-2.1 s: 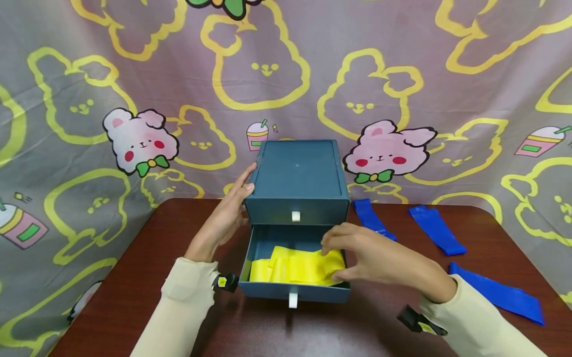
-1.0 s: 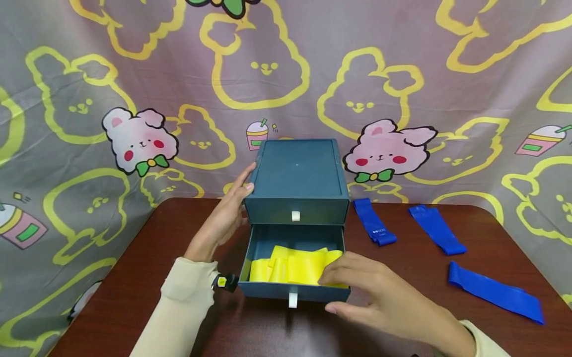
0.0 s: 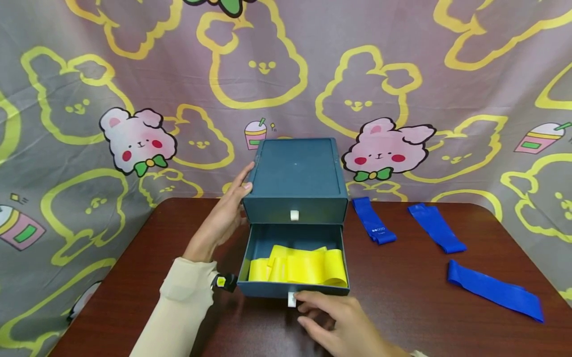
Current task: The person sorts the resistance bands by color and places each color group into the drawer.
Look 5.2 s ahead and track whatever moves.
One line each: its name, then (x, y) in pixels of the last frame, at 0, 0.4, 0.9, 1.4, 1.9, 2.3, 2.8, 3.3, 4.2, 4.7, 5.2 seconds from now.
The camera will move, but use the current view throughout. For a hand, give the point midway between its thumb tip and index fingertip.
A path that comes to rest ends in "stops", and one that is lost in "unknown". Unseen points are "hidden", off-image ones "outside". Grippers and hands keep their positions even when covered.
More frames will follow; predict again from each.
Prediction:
teal drawer with white pull tab: (293, 273) (293, 273) (294, 257) (294, 241) (295, 234) stops
teal drawer with white pull tab: hidden hidden hidden hidden (293, 252) (293, 252) (293, 252) (294, 253) (294, 270) (294, 281) (295, 283)
right hand: (295, 311) (288, 306) (289, 278) (292, 248) (292, 240) (295, 241) (299, 257) (291, 260) (288, 291) (287, 319) (289, 325)

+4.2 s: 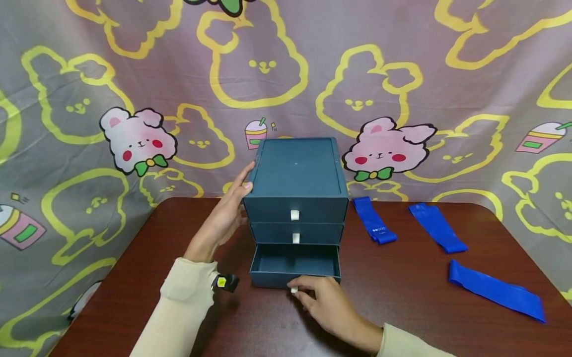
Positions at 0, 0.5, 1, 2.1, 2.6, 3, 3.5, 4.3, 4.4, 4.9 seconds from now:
teal drawer with white pull tab: (295, 270) (295, 281) stops
right hand: (289, 291) (288, 318) (290, 325) (373, 231) (378, 219) (377, 223) (377, 228) (385, 231) stops

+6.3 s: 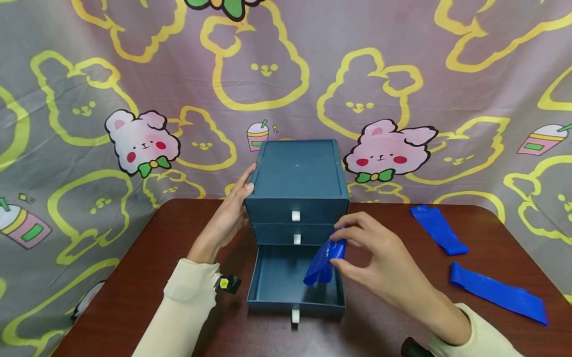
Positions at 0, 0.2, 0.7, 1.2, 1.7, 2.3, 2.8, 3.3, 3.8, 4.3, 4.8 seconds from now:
blue resistance band: (324, 262) (308, 271) (280, 273) (262, 270) (261, 273) (286, 283) (298, 283) stops
right hand: (330, 253) (308, 260) (276, 264) (258, 263) (259, 266) (301, 282) (318, 282) (342, 269) (385, 247) (420, 236) (438, 236)

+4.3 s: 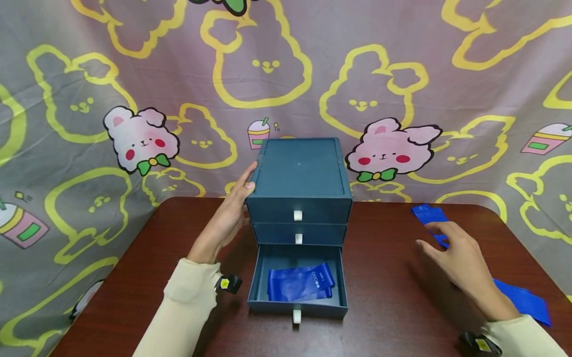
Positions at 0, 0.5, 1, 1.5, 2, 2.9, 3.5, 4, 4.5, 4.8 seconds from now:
blue resistance band: (433, 219) (433, 219) (440, 228) (441, 228) (441, 224) (424, 233) (397, 240) (339, 264) (290, 274) (273, 274)
right hand: (423, 236) (441, 236) (456, 242) (458, 243) (453, 232) (429, 222) (403, 230) (346, 255) (288, 268) (267, 267)

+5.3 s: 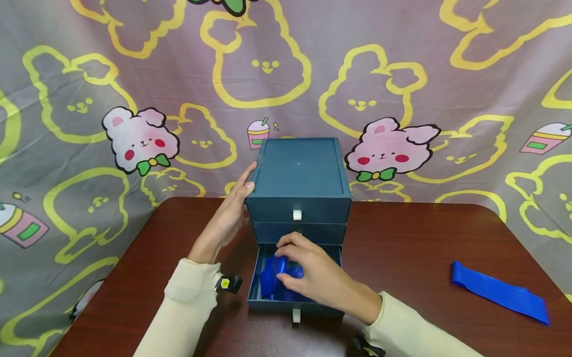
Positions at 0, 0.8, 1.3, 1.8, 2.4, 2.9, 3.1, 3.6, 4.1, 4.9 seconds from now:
blue resistance band: (272, 276) (289, 281) (292, 286) stops
blue resistance band: (500, 292) (500, 292) (500, 292) (500, 292) (500, 292) (500, 292) (500, 292) (478, 274) (474, 274) hidden
right hand: (275, 268) (312, 284) (330, 278) (358, 273) (414, 262) (441, 264) (445, 267) (452, 273) (447, 271) (420, 259)

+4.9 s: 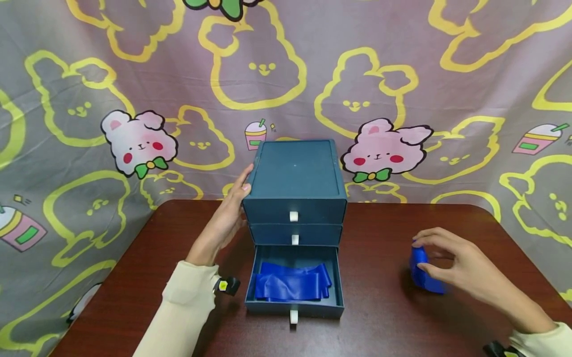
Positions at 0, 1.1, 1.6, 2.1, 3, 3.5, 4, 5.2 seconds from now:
blue resistance band: (425, 273) (337, 258) (298, 274) (267, 277) (289, 282) (296, 281) stops
right hand: (415, 259) (345, 247) (291, 260) (259, 262) (304, 279) (318, 282) (318, 290) (296, 322)

